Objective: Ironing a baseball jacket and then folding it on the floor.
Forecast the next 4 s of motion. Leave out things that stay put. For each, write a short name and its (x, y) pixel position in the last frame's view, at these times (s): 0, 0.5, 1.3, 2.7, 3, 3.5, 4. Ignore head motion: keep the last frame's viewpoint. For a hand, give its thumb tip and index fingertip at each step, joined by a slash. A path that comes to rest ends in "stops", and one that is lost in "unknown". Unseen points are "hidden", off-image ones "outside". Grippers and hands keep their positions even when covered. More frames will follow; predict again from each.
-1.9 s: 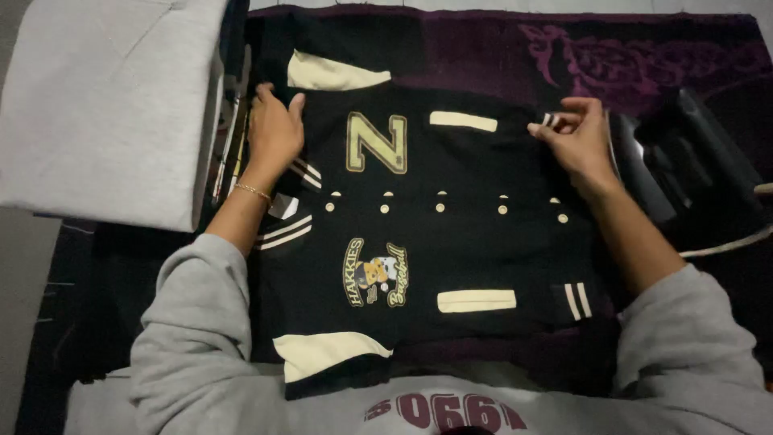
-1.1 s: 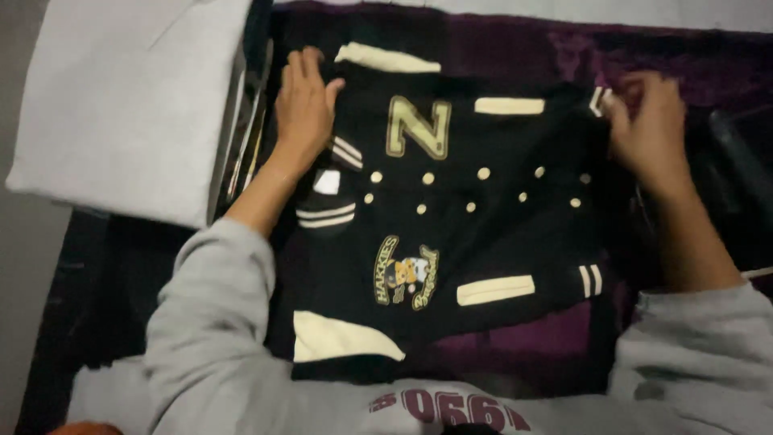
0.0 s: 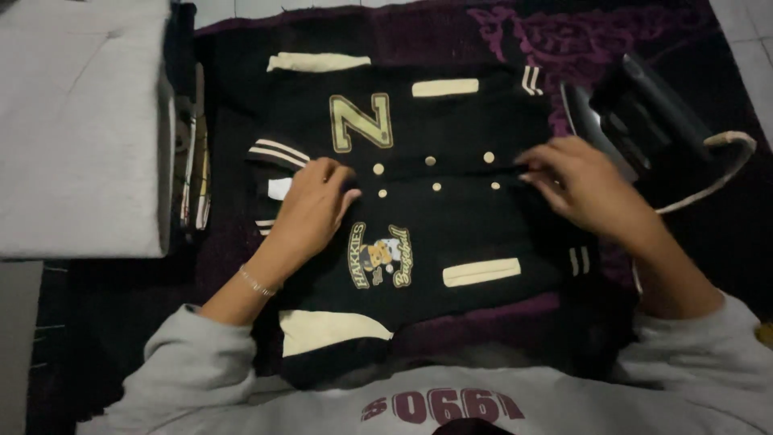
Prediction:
left hand: (357, 195)/(349, 177) (348, 180)/(342, 169) (331, 194)/(342, 171) (324, 202)/(312, 170) (330, 199)/(322, 175) (331, 200)/(324, 173) (319, 204)/(317, 184)
right hand: (530, 183)/(523, 159) (539, 149)/(522, 133) (546, 177)/(565, 123) (532, 187)/(531, 159) (540, 163)/(534, 145) (520, 193)/(510, 159) (515, 187)/(509, 169)

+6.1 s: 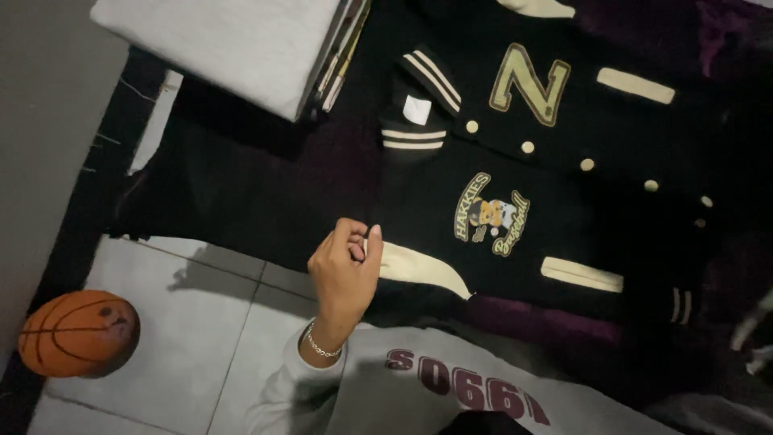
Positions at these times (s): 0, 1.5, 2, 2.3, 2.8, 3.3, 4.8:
black clothes iron: hidden (454, 219) (458, 216) (452, 218) (458, 222) (527, 224) (459, 207)
left hand: (376, 228)/(363, 234) (375, 230)/(356, 184) (284, 211)/(239, 181) (261, 198)/(216, 174) (248, 189)/(195, 164) (394, 207)/(366, 161) (365, 206)/(364, 164)
right hand: (676, 211)/(693, 164) (442, 211)/(480, 195) (445, 210)/(479, 191) (440, 211)/(475, 194) (447, 214)/(486, 200) (519, 216)/(565, 207) (442, 226)/(470, 193)

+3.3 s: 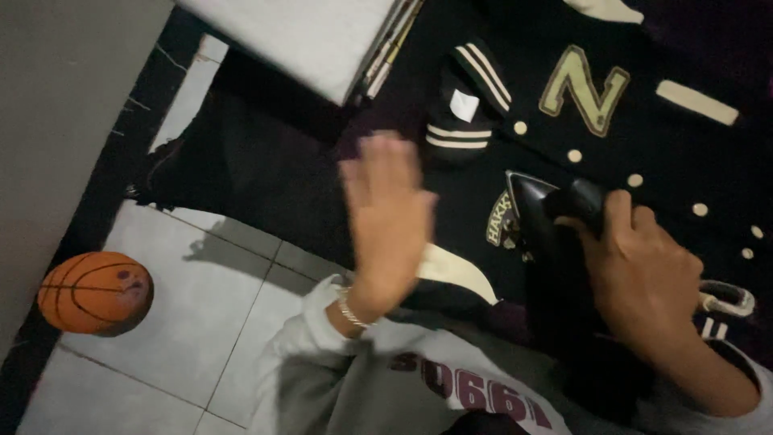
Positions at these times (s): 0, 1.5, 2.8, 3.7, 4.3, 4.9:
black clothes iron: (577, 236) (507, 212) (588, 219) (684, 286) (639, 317) (612, 303)
left hand: (435, 201)/(414, 150) (406, 196)/(411, 153) (474, 222)/(477, 164) (479, 221)/(481, 165) stops
right hand: (566, 226)/(618, 223) (484, 227)/(519, 196) (574, 214)/(627, 206) (671, 290)/(720, 290) (634, 356)/(651, 322) (595, 354)/(621, 320)

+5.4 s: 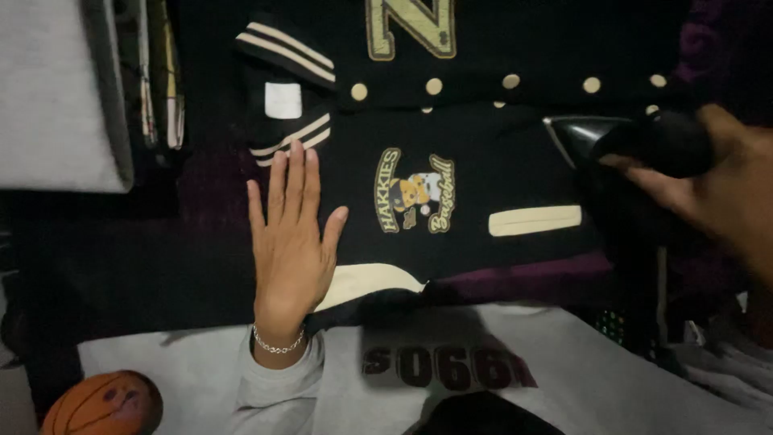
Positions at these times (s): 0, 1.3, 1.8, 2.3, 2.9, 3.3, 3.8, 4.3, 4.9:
black clothes iron: (640, 163) (606, 140) (598, 140) (682, 157) (673, 153) (661, 181) (536, 161) (523, 144) (528, 169)
left hand: (344, 207)/(309, 150) (348, 205)/(308, 148) (349, 207)/(307, 150) (347, 205)/(305, 149) (348, 205)/(304, 149) (346, 206)/(305, 148) (342, 204)/(296, 146) (339, 204)/(292, 146) (339, 206)/(290, 148)
right hand: (616, 179)/(666, 164) (587, 136)/(662, 120) (572, 136)/(652, 119) (664, 143)/(756, 142) (651, 118)/(743, 123) (660, 216)/(694, 172) (511, 184)/(563, 150) (492, 154)/(560, 136) (495, 171)/(567, 155)

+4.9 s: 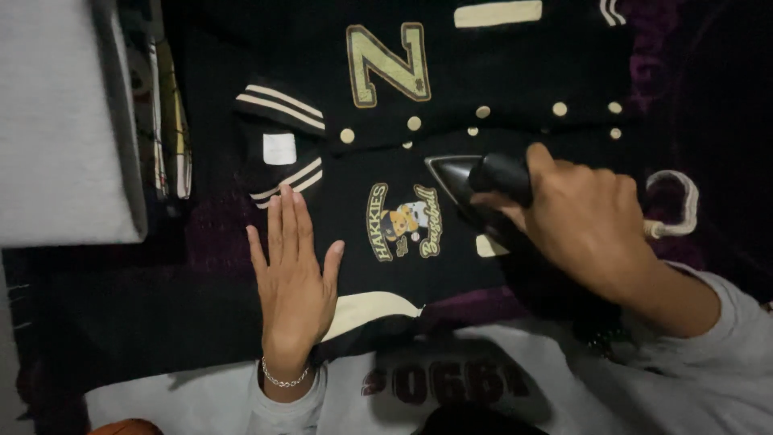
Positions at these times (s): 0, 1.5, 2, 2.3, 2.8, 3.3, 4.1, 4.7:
black clothes iron: (510, 196) (429, 192) (570, 176) (542, 219) (538, 215) (537, 220) (453, 227) (595, 225)
left hand: (340, 241)/(293, 192) (340, 244)/(292, 195) (340, 242)/(295, 192) (363, 243)/(320, 185) (355, 239)/(354, 230) (349, 208)/(344, 206) (296, 294)/(282, 319) (308, 280)/(297, 288)
right hand: (480, 200)/(544, 181) (413, 213)/(448, 174) (560, 194)/(607, 162) (552, 247)/(563, 206) (546, 239)/(572, 207) (538, 246)/(574, 214) (471, 259)/(453, 219) (630, 255)/(612, 210)

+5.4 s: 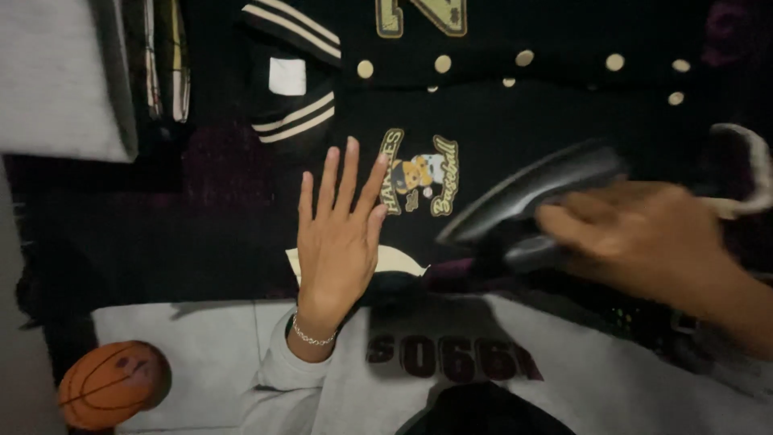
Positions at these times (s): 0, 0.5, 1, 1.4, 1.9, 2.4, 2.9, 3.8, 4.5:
black clothes iron: (543, 208) (562, 216) (573, 192) (566, 192) (568, 193) (567, 190) (635, 212) (615, 140) (728, 210)
left hand: (382, 206)/(383, 155) (384, 212)/(385, 158) (393, 239)/(394, 241) (93, 289)/(123, 293) (428, 291)/(425, 230) (427, 317)/(438, 301) (443, 239)/(433, 175) (474, 233)/(438, 160) (517, 249)/(524, 187)
right hand: (582, 214)/(562, 215) (587, 257)/(575, 218) (579, 230)/(618, 201) (576, 230)/(603, 192) (582, 225)/(602, 181) (581, 226)/(607, 190) (647, 249)/(672, 203) (597, 150)/(663, 126) (727, 189)/outside

